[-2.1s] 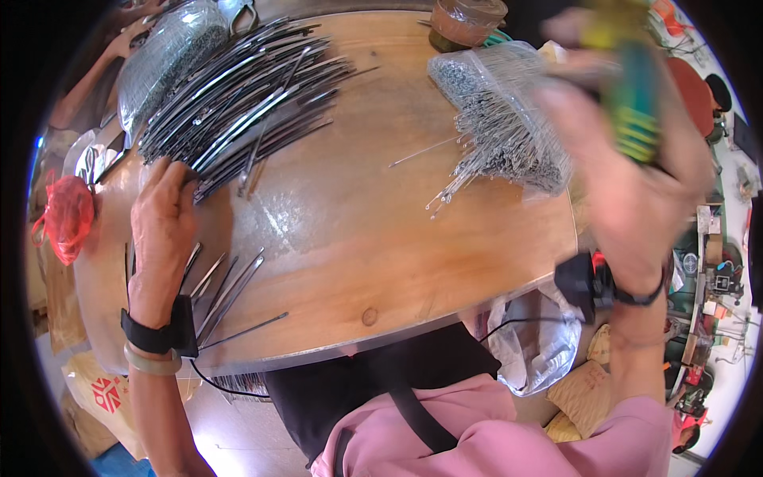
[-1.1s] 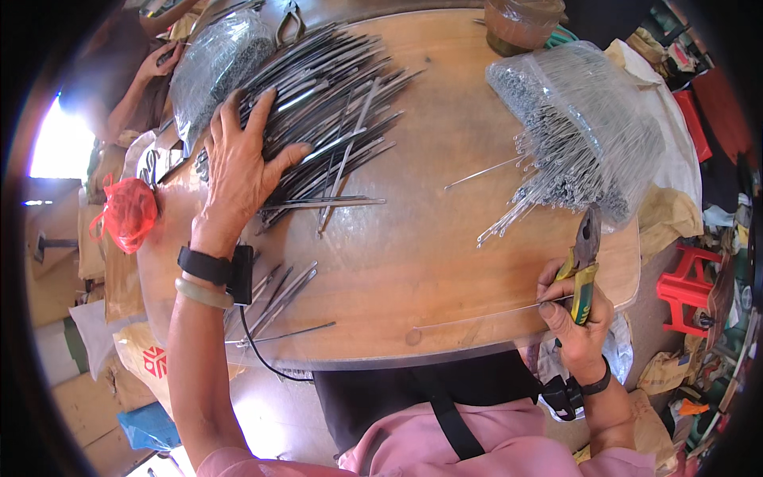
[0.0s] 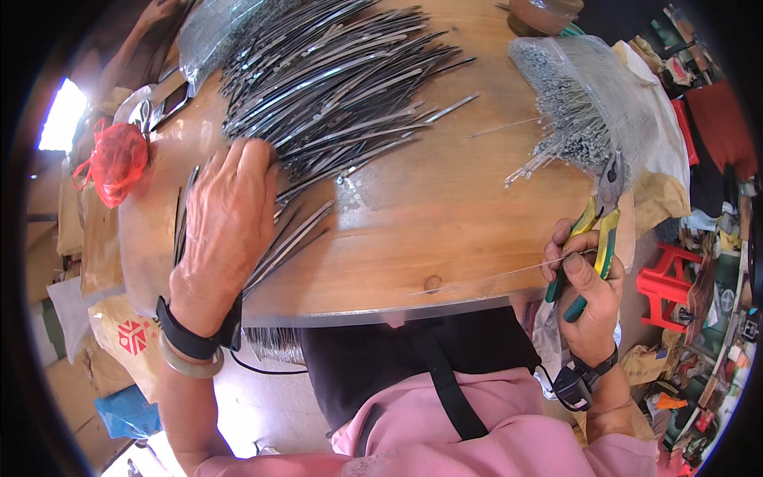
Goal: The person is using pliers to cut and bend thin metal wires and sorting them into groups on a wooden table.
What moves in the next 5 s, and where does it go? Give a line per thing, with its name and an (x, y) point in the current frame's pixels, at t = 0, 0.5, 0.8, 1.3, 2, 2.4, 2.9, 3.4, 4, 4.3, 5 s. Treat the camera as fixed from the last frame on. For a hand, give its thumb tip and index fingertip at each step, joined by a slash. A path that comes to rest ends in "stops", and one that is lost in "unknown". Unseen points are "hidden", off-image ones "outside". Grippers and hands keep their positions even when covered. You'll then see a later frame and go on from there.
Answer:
yellow and green pliers: (598, 221) (593, 223) (619, 234) (645, 246) (536, 252) (535, 249) (494, 292) (453, 304) (466, 325) (493, 320) (387, 368)
hinged dark metal rib: hidden hidden (333, 211) (392, 326) (420, 324) (414, 331) (412, 335) (416, 332) (403, 340) (410, 338) (300, 356)
thin silver wire with loop: (495, 275) (488, 276) (515, 286) (506, 309) (478, 322) (469, 328) (456, 339) (442, 342) hidden hidden hidden
left hand: (269, 177)/(266, 168) (261, 185)/(259, 174) (311, 272)/(315, 254) (418, 340)/(420, 319) (436, 361)/(441, 356) (425, 365)/(432, 359) (422, 368)/(424, 366) (420, 376)/(428, 356) (422, 329)/(431, 342) (411, 333)/(414, 330) (299, 350)/(295, 351)
right hand: (574, 263)/(564, 252) (572, 263)/(561, 250) (599, 271)/(590, 255) (596, 303)/(599, 280) (500, 315)/(503, 302) (503, 312)/(508, 297) (503, 326)/(505, 304) (506, 328)/(494, 305) (495, 328)/(500, 312) (491, 364)/(492, 332) (430, 413)/(420, 372)

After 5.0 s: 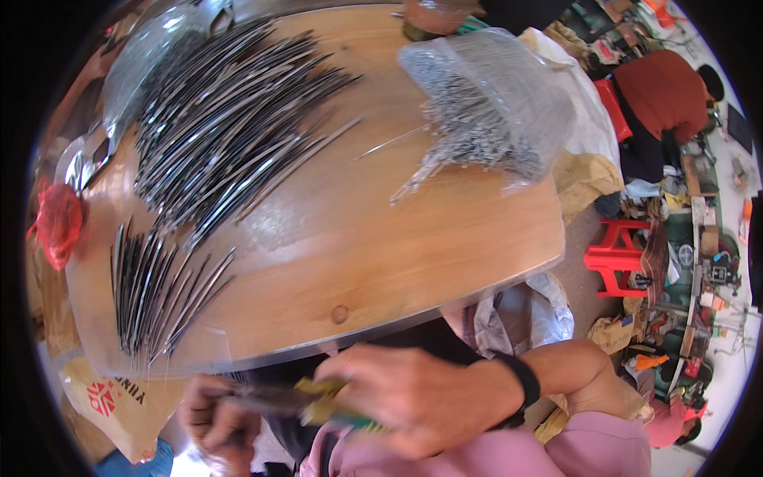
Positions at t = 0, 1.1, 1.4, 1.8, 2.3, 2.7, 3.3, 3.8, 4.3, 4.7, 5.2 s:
yellow and green pliers: (304, 403) (284, 115) (352, 124) (330, 21) (462, 237) (536, 220) (546, 231) (431, 260) (391, 311) (373, 329) (371, 341)
hinged dark metal rib: hidden (294, 178) (294, 178) (294, 178) (294, 178) (260, 196) (297, 369) (323, 349) (337, 353) (348, 356) (315, 372)
thin silver wire with loop: hidden hidden hidden (225, 85) (373, 312) (432, 308) (397, 342) (381, 342) (372, 354) (342, 387) hidden
left hand: (230, 394)/(228, 395) (270, 320)/(260, 289) (252, 277)/(253, 258) (301, 271)/(259, 192) (294, 292)/(288, 253) (224, 234)/(226, 226) (334, 384)/(330, 364) (350, 378)/(351, 366) (356, 380)/(358, 378) (330, 386)/(343, 350) (336, 362)/(348, 362)
right hand: (357, 442)/(337, 403) (361, 132)/(343, 112) (410, 137)/(401, 130) (262, 150)/(263, 106) (432, 298)/(437, 283) (519, 271)/(509, 261) (494, 315)/(492, 281) (411, 330)/(412, 319) (429, 335)/(425, 312) (429, 340)/(414, 321) (409, 342)/(403, 325)

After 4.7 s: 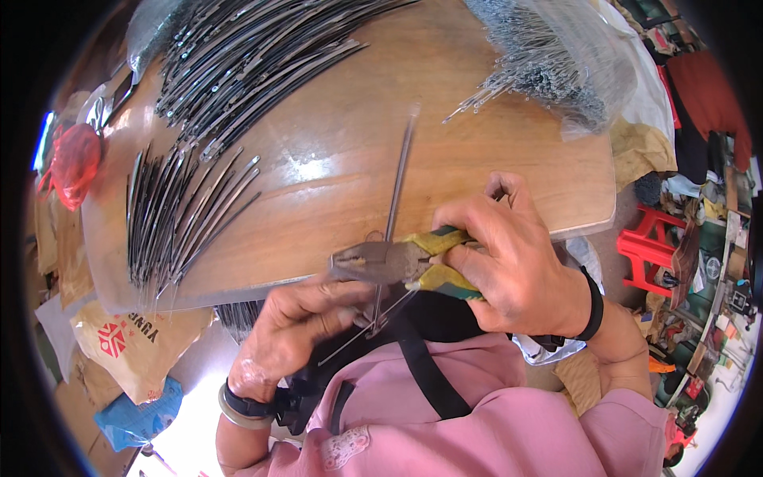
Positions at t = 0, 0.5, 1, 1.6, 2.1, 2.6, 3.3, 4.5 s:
yellow and green pliers: (411, 264) (409, 276) (441, 297) (374, 320) (431, 138) (467, 69) (599, 164) (627, 162)
hinged dark metal rib: (379, 292) (339, 308) (356, 305) (313, 326) (202, 213) hidden hidden hidden
hinged dark metal rib: hidden hidden hidden hidden hidden (274, 110) (230, 218) (336, 286)
thin silver wire with loop: hidden hidden hidden hidden hidden hidden (510, 205) (461, 260)
left hand: (353, 326)/(373, 286) (364, 298)/(378, 300) (352, 311)/(359, 299) (301, 334)/(302, 321) (172, 260)/(152, 235) (215, 161)/(211, 146) (218, 272)/(237, 269) (362, 318)/(360, 297)
right hand: (471, 284)/(460, 259) (451, 282)/(448, 260) (450, 338)/(453, 302) (420, 349)/(413, 311) (487, 154)/(486, 133) (559, 110)/(566, 80) (579, 188)/(573, 181) (576, 227)/(567, 209)

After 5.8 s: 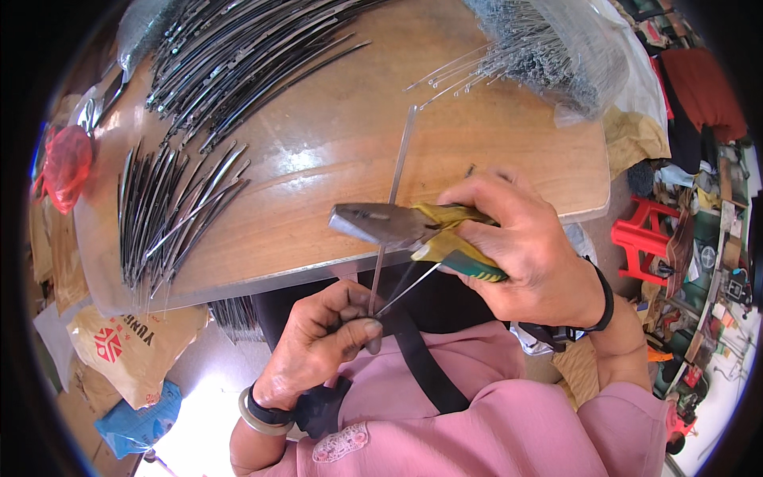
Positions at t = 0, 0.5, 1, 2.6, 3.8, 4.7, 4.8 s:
yellow and green pliers: (420, 233) (395, 244) (373, 288) (471, 117) (722, 136) (571, 147) (586, 143)
hinged dark metal rib: (376, 284) (379, 283) (373, 286) (181, 252) (230, 229) stops
hinged dark metal rib: hidden hidden hidden hidden (207, 30) (316, 264) (323, 254)
thin silver wire with loop: (408, 290) (394, 290) (363, 335) hidden hidden hidden hidden
left hand: (375, 325)/(380, 310) (375, 326)/(381, 307) (379, 306)/(387, 300) (180, 275)/(170, 272) (191, 111)/(189, 89) (339, 311)/(353, 267) (354, 310)/(362, 269)
right hand: (461, 269)/(457, 239) (451, 261)/(436, 241) (447, 293)/(428, 273) (496, 166)/(501, 141) (687, 143)/(689, 128) (550, 203)/(534, 184) (561, 205)/(545, 184)

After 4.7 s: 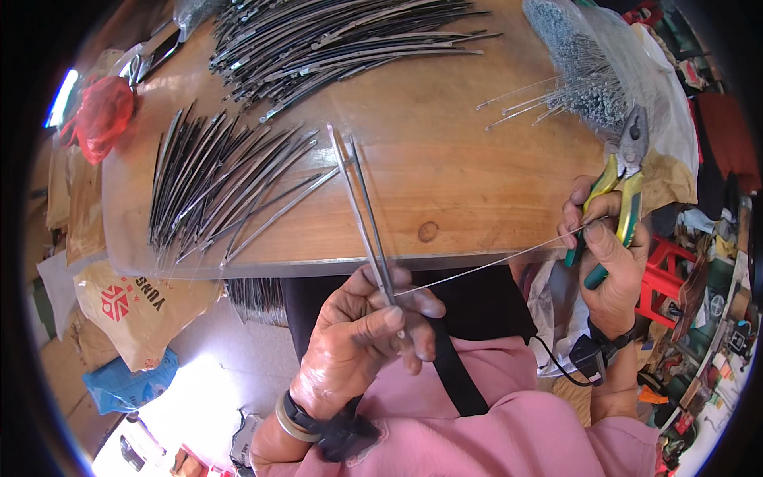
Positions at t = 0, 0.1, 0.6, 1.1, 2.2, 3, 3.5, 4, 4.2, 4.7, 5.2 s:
yellow and green pliers: (620, 185) (633, 184) (631, 195) (564, 218) (462, 247) (470, 271) (492, 288) (392, 274) (507, 188) (692, 60) (721, 143)
hinged dark metal rib: (376, 256) (384, 248) (395, 278) (417, 277) (423, 276) (416, 288) (424, 294) (335, 260) (221, 271) hidden hidden
thin silver wire with loop: (495, 262) (505, 264) (498, 269) (473, 284) (443, 291) hidden hidden hidden hidden hidden hidden
thin silver wire with loop: hidden hidden hidden hidden hidden hidden hidden hidden hidden (616, 74) (654, 118)
left hand: (394, 305)/(409, 264) (409, 306)/(417, 268) (406, 296)/(406, 286) (417, 311)/(419, 305) (419, 317)/(420, 316) (430, 290)/(437, 287) (428, 291)/(417, 282) (343, 277)/(325, 274) (244, 271)/(231, 268) (300, 93)/(302, 40) (323, 65)/(321, 51)
right hand: (597, 232)/(583, 213) (606, 235)/(593, 214) (579, 255)/(582, 232) (520, 270)/(527, 257) (513, 274)/(510, 245) (501, 279)/(500, 258) (504, 328)/(500, 293) (448, 317)/(452, 282) (523, 231)/(531, 204) (641, 97)/(653, 84) (686, 149)/(698, 141)

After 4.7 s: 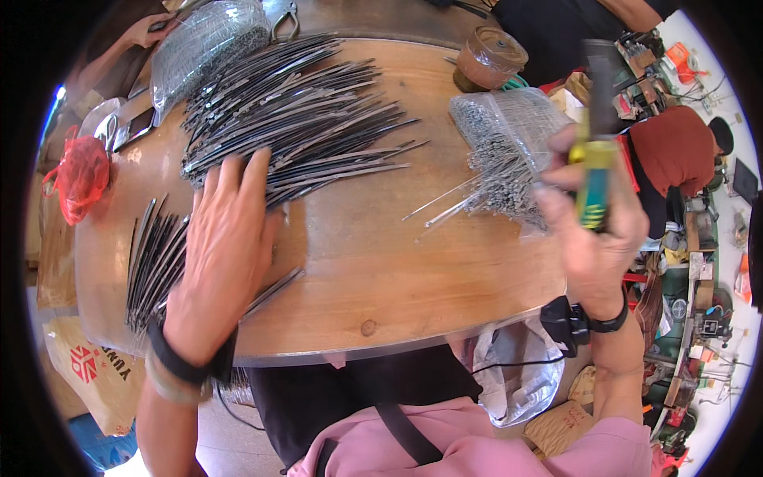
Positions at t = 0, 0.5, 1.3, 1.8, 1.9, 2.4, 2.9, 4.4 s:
yellow and green pliers: (596, 143) (635, 196) (576, 266) (540, 283) (549, 277) (530, 288) (547, 285) (450, 366)
hinged dark metal rib: hidden hidden (264, 283) (350, 362) (349, 363) (359, 366) (370, 380) (383, 373)
thin silver wire with loop: (519, 181) (564, 197) hidden hidden hidden (442, 335) (445, 361) hidden
left hand: (263, 214)/(263, 166) (280, 184)/(278, 172) (264, 346)/(260, 327) (366, 380)/(370, 364) (370, 374)/(372, 362) (381, 374)/(378, 364) (386, 392)/(384, 382) (384, 376)/(387, 372)
right hand: (542, 196)/(553, 181) (598, 215)/(609, 204) (579, 284)/(572, 275) (543, 316)/(535, 312) (560, 309)/(549, 306) (550, 316)/(538, 314) (504, 340)/(507, 320) (456, 392)/(451, 367)

